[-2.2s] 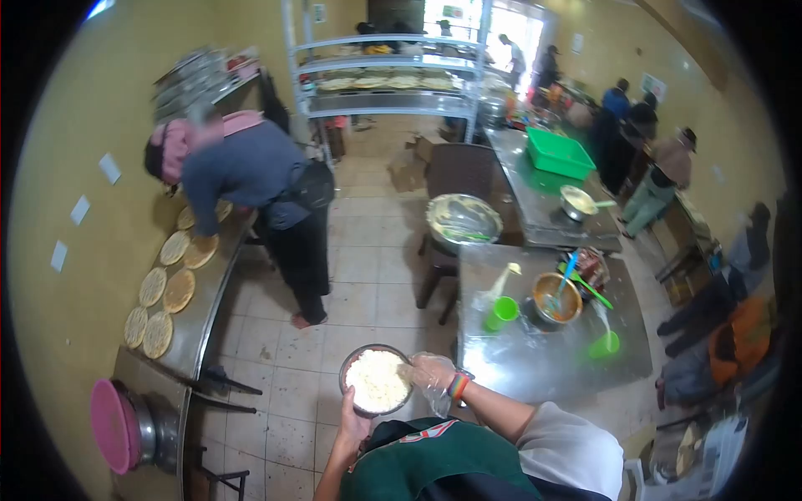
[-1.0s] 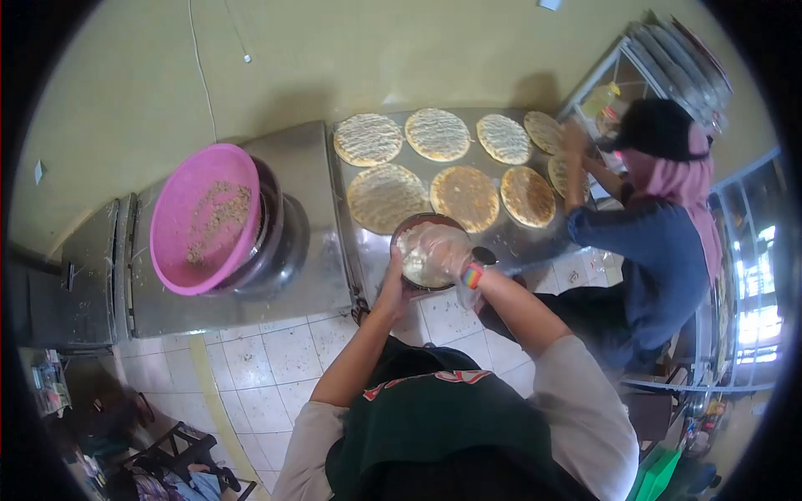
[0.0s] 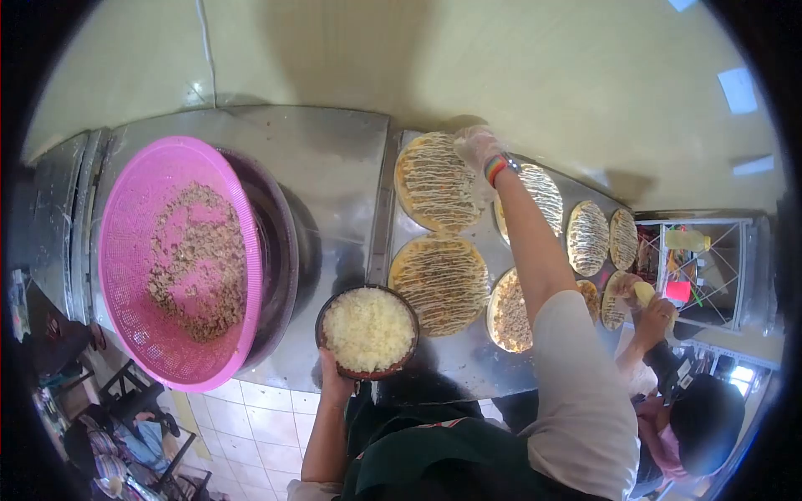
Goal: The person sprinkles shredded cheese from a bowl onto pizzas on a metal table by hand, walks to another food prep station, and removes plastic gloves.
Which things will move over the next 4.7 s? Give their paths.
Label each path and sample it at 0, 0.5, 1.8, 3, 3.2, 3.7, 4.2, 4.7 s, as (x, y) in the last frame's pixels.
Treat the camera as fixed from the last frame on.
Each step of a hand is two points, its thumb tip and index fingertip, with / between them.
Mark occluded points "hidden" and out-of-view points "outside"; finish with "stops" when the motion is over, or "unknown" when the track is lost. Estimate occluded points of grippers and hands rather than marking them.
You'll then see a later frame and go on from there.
brown bowl of shredded cheese: (367, 331) (358, 331) (374, 281) (380, 279) (376, 282) (370, 284) (363, 286) (374, 272)
left hand: (317, 349)/(340, 324) (306, 350)/(332, 323) (331, 299)/(349, 283) (334, 293)/(353, 280) (329, 298)/(348, 283) unknown
right hand: (463, 142)/(459, 136) (419, 162)/(423, 158) (450, 197)/(442, 194) (458, 147)/(458, 141) (454, 127)/(455, 129) (490, 181)/(489, 176) (431, 198)/(431, 197) (434, 221)/(424, 201)

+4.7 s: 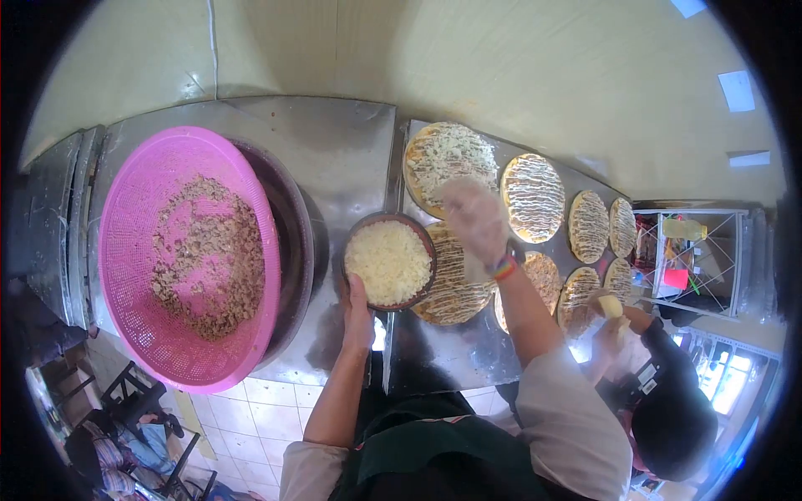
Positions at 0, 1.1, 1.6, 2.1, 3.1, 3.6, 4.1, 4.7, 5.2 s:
brown bowl of shredded cheese: (388, 262) (381, 266) (388, 268) (396, 270) (424, 323) (395, 329) (364, 335) (455, 312) (398, 325)
right hand: (450, 209)/(440, 190) (471, 140)/(472, 138) (475, 196)/(472, 200) (489, 181)/(490, 172) (490, 288)/(486, 283) (448, 238)/(448, 238) (458, 283)/(460, 274) (446, 341)/(461, 332) (476, 294)/(469, 281)

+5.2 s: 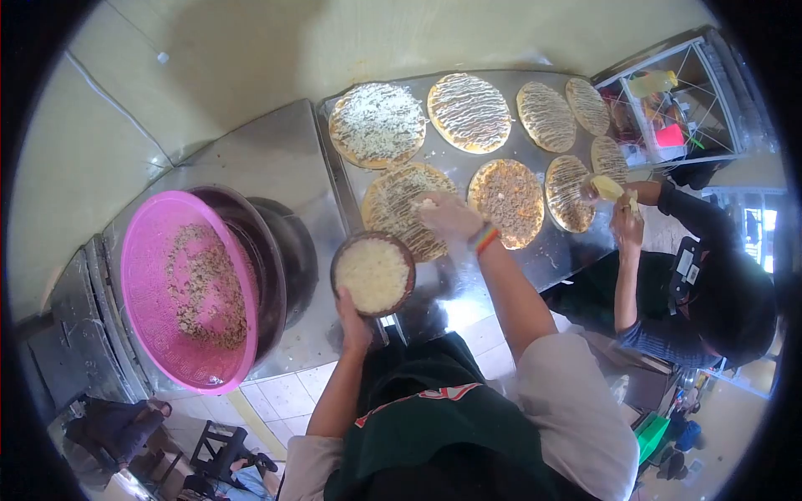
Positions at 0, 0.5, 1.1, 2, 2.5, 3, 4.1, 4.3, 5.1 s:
brown bowl of shredded cheese: (372, 274) (344, 296) (342, 300) (360, 282) (402, 269) (355, 278) (333, 287) (339, 284) (442, 230)
left hand: (339, 288)/(353, 275) (305, 312)/(323, 295) (301, 310)/(320, 295) (318, 288)/(333, 275) (368, 274)/(372, 267) (319, 291)/(334, 275) (292, 296)/(312, 280) (296, 292)/(317, 274) (410, 232)/(426, 227)
right hand: (421, 217)/(414, 209) (424, 175)/(419, 172) (442, 228)/(448, 223) (410, 258)/(402, 246) (389, 294)/(398, 278) (401, 200)/(399, 193) (429, 234)/(427, 231) (428, 244)/(428, 242) (438, 249)/(436, 229)

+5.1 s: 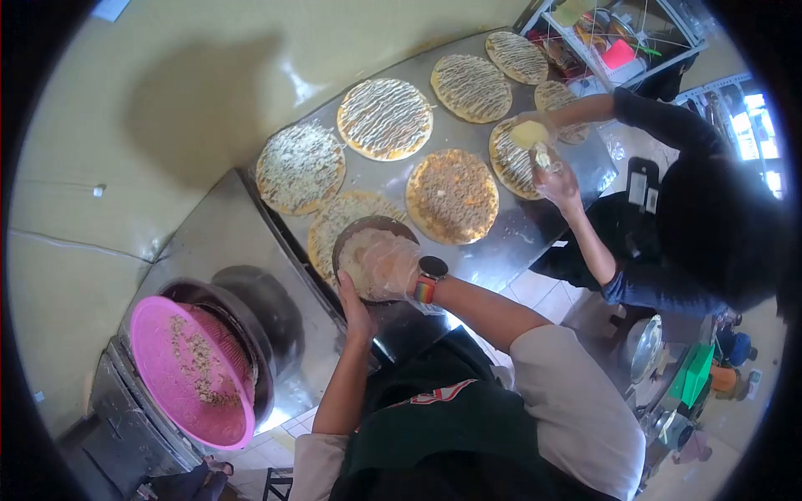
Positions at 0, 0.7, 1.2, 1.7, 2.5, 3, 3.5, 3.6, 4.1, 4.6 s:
brown bowl of shredded cheese: (375, 258) (351, 202) (327, 236) (343, 209) (394, 181) (338, 213) (329, 227) (329, 225) (335, 215) (342, 204)
left hand: (340, 273)/(361, 259) (315, 224)/(327, 209) (291, 265)/(303, 246) (314, 228)/(318, 216) (362, 188)/(375, 178) (305, 237)/(319, 222) (294, 256)/(309, 236) (295, 254)/(309, 234) unknown
right hand: (372, 280)/(368, 260) (397, 94)/(398, 92) (360, 89)/(363, 89) (392, 123)/(393, 119) (406, 142)/(397, 147) (387, 104)/(389, 101) (385, 134)/(383, 133) (376, 127)/(374, 127) (373, 120)/(374, 119) (370, 116)/(372, 115)

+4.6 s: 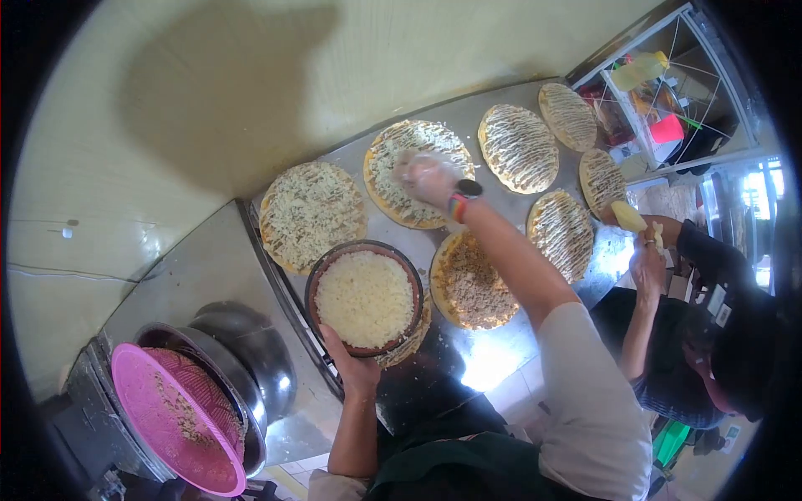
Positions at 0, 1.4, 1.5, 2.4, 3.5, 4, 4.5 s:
brown bowl of shredded cheese: (365, 298) (419, 260) (407, 267) (353, 311) (430, 418) (471, 487) (540, 480)
left hand: (321, 329)/(335, 299) (377, 278)/(389, 258) (364, 288)/(377, 267) (307, 349)/(319, 313) (385, 434)/(404, 402) (446, 492)/(465, 471) (534, 482)/(530, 461)
right hand: (406, 172)/(407, 170) (466, 184)/(459, 185) (453, 178)/(451, 174) (424, 124)/(420, 121) (404, 451)/(409, 426) outside/(443, 488) (549, 489)/(540, 477)

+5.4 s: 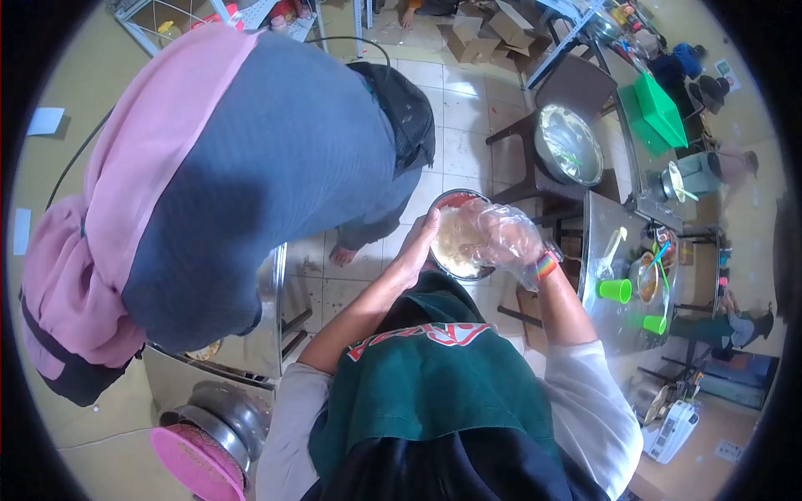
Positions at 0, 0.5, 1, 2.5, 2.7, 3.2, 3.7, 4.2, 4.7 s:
brown bowl of shredded cheese: (464, 234) (519, 98) (440, 44) (260, 84) (264, 93) (259, 101) (263, 100) (255, 98) (256, 105)
left hand: (435, 210)/(449, 217) (491, 80)/(491, 98) (415, 47)/(416, 56) (265, 95)/(266, 100) (267, 106)/(268, 114) (262, 115)/(264, 121) (265, 115)/(270, 124) (256, 113)/(258, 121) (251, 123)/(262, 133)
right hand: (483, 246)/(473, 225) (508, 120)/(498, 101) (439, 21)/(433, 19) (177, 102)/(177, 105) (186, 106)/(186, 107) (169, 124)/(169, 123) (181, 119)/(181, 119) (168, 125)/(169, 125) (185, 104)/(186, 103)

